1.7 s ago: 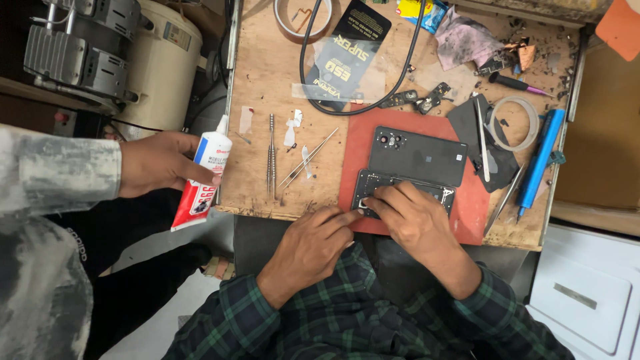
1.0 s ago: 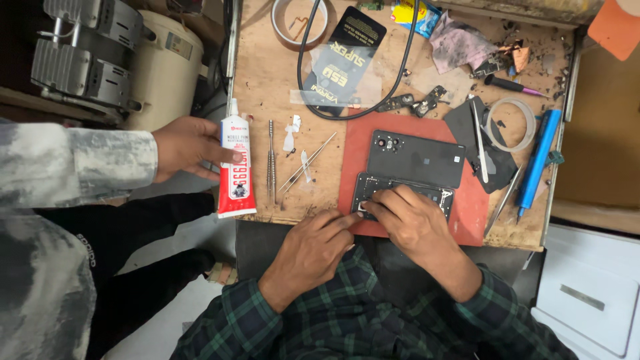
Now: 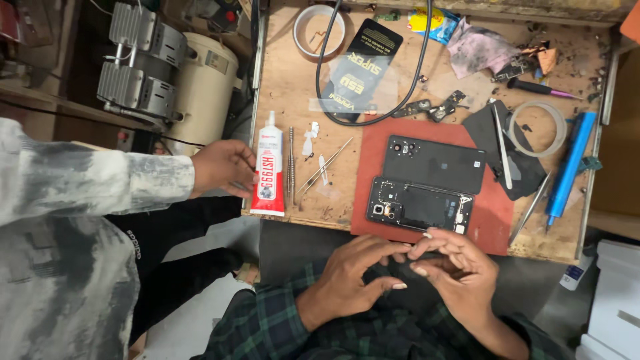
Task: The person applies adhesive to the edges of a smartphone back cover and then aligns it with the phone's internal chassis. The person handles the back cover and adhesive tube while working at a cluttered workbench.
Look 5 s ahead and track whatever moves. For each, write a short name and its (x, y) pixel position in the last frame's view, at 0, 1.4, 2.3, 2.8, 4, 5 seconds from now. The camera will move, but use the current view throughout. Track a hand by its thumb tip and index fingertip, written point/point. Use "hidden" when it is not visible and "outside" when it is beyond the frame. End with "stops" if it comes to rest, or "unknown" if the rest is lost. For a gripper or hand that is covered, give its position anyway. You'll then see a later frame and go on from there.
left hand: (402, 288)/(408, 247) (383, 266)/(392, 236) (372, 254)/(369, 219) (373, 254)/(370, 218) (371, 253)/(370, 219) (269, 181)/(246, 157)
right hand: (421, 264)/(429, 228) (429, 230)/(456, 202) (398, 220)/(376, 193) (397, 214)/(379, 192) (446, 192)/(435, 175) (497, 212)/(504, 207)

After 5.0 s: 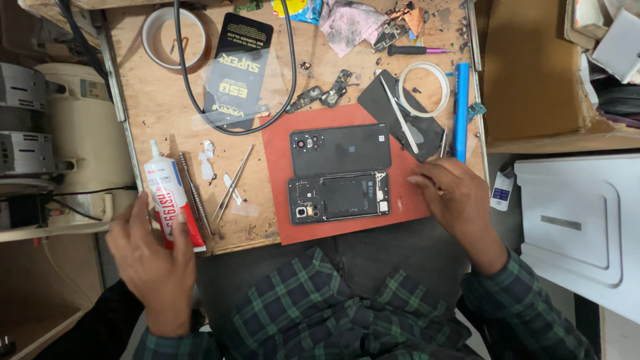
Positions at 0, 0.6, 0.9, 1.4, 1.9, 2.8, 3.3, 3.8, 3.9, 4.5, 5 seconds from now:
red and white adhesive tube: (171, 202) (164, 202) (195, 221) (272, 243) (355, 242) (434, 238) (462, 206) (457, 195) (459, 194) (459, 160) (504, 304)
black phone back cover: (340, 150) (340, 150) (340, 150) (340, 150) (340, 150) (340, 150) (340, 150) (339, 155) (345, 151) (286, 194) outside
small white tube cap: (155, 148) (150, 152) (151, 175) (235, 225) (281, 259) (316, 250) hidden hidden hidden hidden hidden
left hand: (182, 215)/(143, 199) (191, 205)/(147, 194) (215, 220)/(190, 191) (284, 252)/(268, 225) (316, 272)/(304, 239) (310, 243)/(311, 252) (254, 165)/(244, 137) (303, 161)/(280, 135) (304, 149)/(282, 121) (234, 160)/(222, 140) outside/(408, 312)
right hand: (415, 175)/(419, 169) (428, 168)/(427, 158) (440, 180)/(437, 187) (421, 169)/(421, 160) (391, 243)/(384, 219) (415, 239)/(415, 215) (458, 218)/(434, 192) (463, 206)/(431, 174) (466, 207)/(432, 173) (448, 181)/(439, 102) (491, 329)/(503, 239)

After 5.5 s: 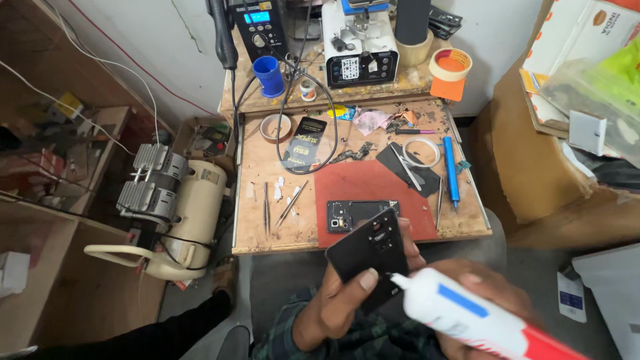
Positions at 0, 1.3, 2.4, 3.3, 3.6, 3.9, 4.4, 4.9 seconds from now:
red and white adhesive tube: (490, 325) (425, 315) (426, 316) (419, 320) (420, 322) (416, 323) (413, 325) (411, 326)
black phone back cover: (368, 258) (384, 252) (380, 255) (385, 256) stops
left hand: (371, 275)/(396, 225) (337, 263)/(415, 233) (340, 266)/(415, 230) (346, 273)/(423, 236) (347, 274)/(417, 236) (349, 274)/(420, 236) (348, 275)/(421, 243) (345, 278)/(416, 240)
right hand: (453, 319)/(489, 274) (416, 344)/(421, 279) (408, 312)/(426, 279) (412, 337)/(423, 285) (411, 336)/(426, 288) (406, 336)/(426, 294) (405, 323)/(423, 293) (405, 322)/(417, 291)

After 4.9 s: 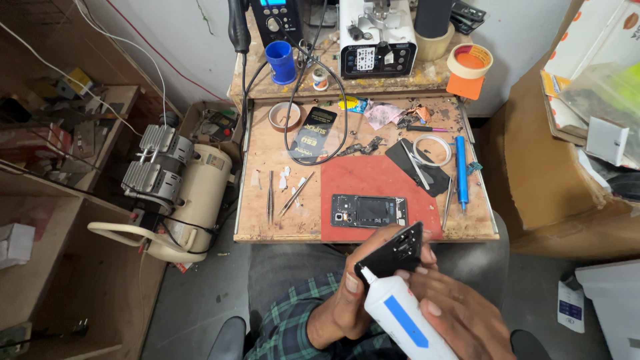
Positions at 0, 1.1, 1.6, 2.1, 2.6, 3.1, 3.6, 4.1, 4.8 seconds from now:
red and white adhesive tube: (412, 327) (426, 322) (423, 326) (430, 322) (431, 323) (440, 321) (443, 321) (452, 318) (456, 316)
black phone back cover: (390, 257) (390, 258) (392, 259) (390, 262) (391, 263) (388, 267) (387, 268) stops
left hand: (349, 274)/(423, 240) (348, 271)/(423, 237) (350, 273)/(425, 237) (349, 274)/(424, 239) (350, 275)/(425, 240) (347, 279)/(424, 240) (344, 281)/(422, 241) (346, 278)/(418, 242) (341, 286)/(417, 245)
right hand: (406, 322)/(421, 292) (413, 340)/(438, 295) (415, 327)/(436, 290) (422, 328)/(445, 293) (426, 319)/(447, 291) (426, 321)/(456, 290) (428, 321)/(461, 290) (438, 319)/(467, 287) (446, 316)/(475, 286)

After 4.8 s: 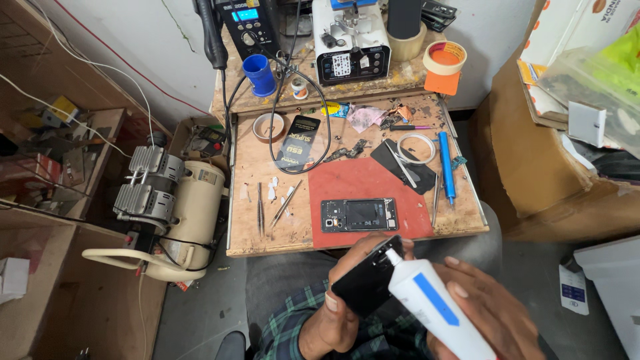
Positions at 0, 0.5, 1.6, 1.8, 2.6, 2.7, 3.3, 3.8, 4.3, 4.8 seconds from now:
red and white adhesive tube: (444, 314) (447, 311) (456, 216) (458, 216) (484, 276) (445, 293) (391, 310) (388, 309) stops
black phone back cover: (368, 277) (367, 277) (323, 279) (344, 275) (362, 231) (360, 231) (361, 224) stops
left hand: (325, 296)/(401, 247) (324, 295)/(400, 246) (264, 343)/(279, 244) (261, 323)/(326, 233) (313, 204)/(376, 179) (310, 205)/(377, 178) (311, 209)/(375, 181) (309, 213)/(375, 182) (312, 209)/(376, 184) (314, 212)/(377, 185)
right hand: (435, 315)/(460, 283) (441, 326)/(465, 280) (420, 235)/(442, 163) (397, 229)/(440, 166) (450, 266)/(453, 216) (408, 287)/(412, 242) (357, 307)/(364, 262) (352, 302)/(360, 263) stops

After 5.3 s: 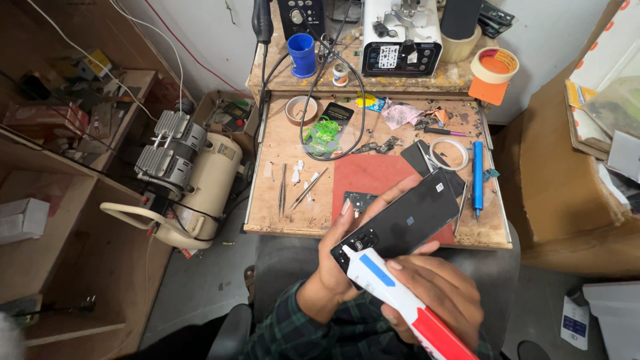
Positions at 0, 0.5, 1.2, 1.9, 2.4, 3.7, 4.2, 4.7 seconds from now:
red and white adhesive tube: (412, 305) (419, 305) (423, 307) (437, 301) (430, 307) (458, 301) (466, 296) (466, 298)
black phone back cover: (396, 226) (397, 228) (397, 230) (398, 234) (399, 237) stops
left hand: (347, 199)/(416, 181) (346, 202)/(417, 183) (344, 206)/(417, 186) (343, 204)/(415, 192) (341, 208)/(418, 193) (342, 209)/(412, 196) stops
right hand: (381, 300)/(398, 261) (384, 299)/(402, 262) (392, 287)/(410, 260) (409, 284)/(421, 256) (396, 295)/(414, 261) (428, 283)/(445, 251) (436, 278)/(453, 247) (436, 278)/(455, 249)

